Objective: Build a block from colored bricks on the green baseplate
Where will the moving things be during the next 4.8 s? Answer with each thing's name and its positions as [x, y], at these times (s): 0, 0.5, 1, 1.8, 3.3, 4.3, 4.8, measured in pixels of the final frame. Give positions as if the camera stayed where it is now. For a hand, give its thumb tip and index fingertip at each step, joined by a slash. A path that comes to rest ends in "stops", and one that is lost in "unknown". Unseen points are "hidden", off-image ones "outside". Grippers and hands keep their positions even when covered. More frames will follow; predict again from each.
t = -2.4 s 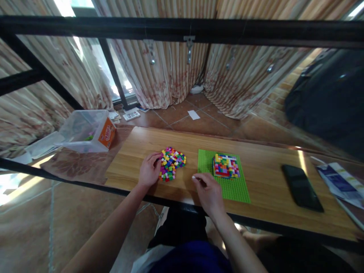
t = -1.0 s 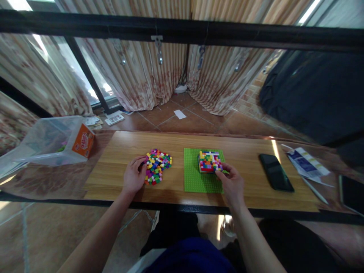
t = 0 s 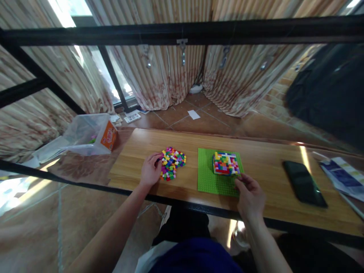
small red brick: hidden hidden [183, 165] [230, 169] hidden hidden hidden
small white brick: hidden hidden hidden hidden hidden [198, 169] [230, 158]
right hand: [235, 178]/[239, 175] [188, 167]/[186, 167] [186, 168]/[183, 167] [232, 173]/[230, 171] [204, 171]/[201, 168] [200, 169]/[196, 168] [231, 161]/[227, 160]

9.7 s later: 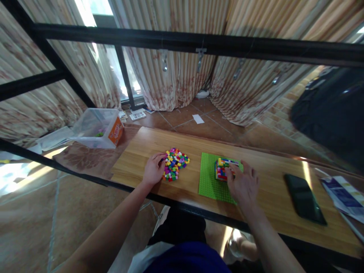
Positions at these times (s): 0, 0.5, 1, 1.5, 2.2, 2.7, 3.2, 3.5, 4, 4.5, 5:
small dark brick: hidden hidden [189, 173] [202, 176] [230, 169] [230, 169] hidden hidden hidden hidden hidden
small colored brick: hidden hidden hidden hidden hidden hidden hidden hidden [185, 165] [199, 178] [230, 175]
right hand: [228, 169]/[229, 165] [186, 168]/[184, 167] [190, 174]/[187, 176] [205, 178]/[200, 178] [232, 170]/[229, 169] [230, 167]/[230, 168] [233, 168]/[234, 167] [207, 170]/[203, 168] [186, 166]/[184, 169] [200, 178]/[197, 179] [232, 175]/[228, 175]

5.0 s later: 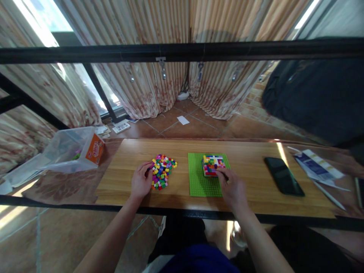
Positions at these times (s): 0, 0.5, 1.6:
small colored brick: [216, 171] [216, 165] [216, 161]
right hand: [217, 171]/[215, 172] [217, 166]/[214, 168] [217, 163]/[220, 160]

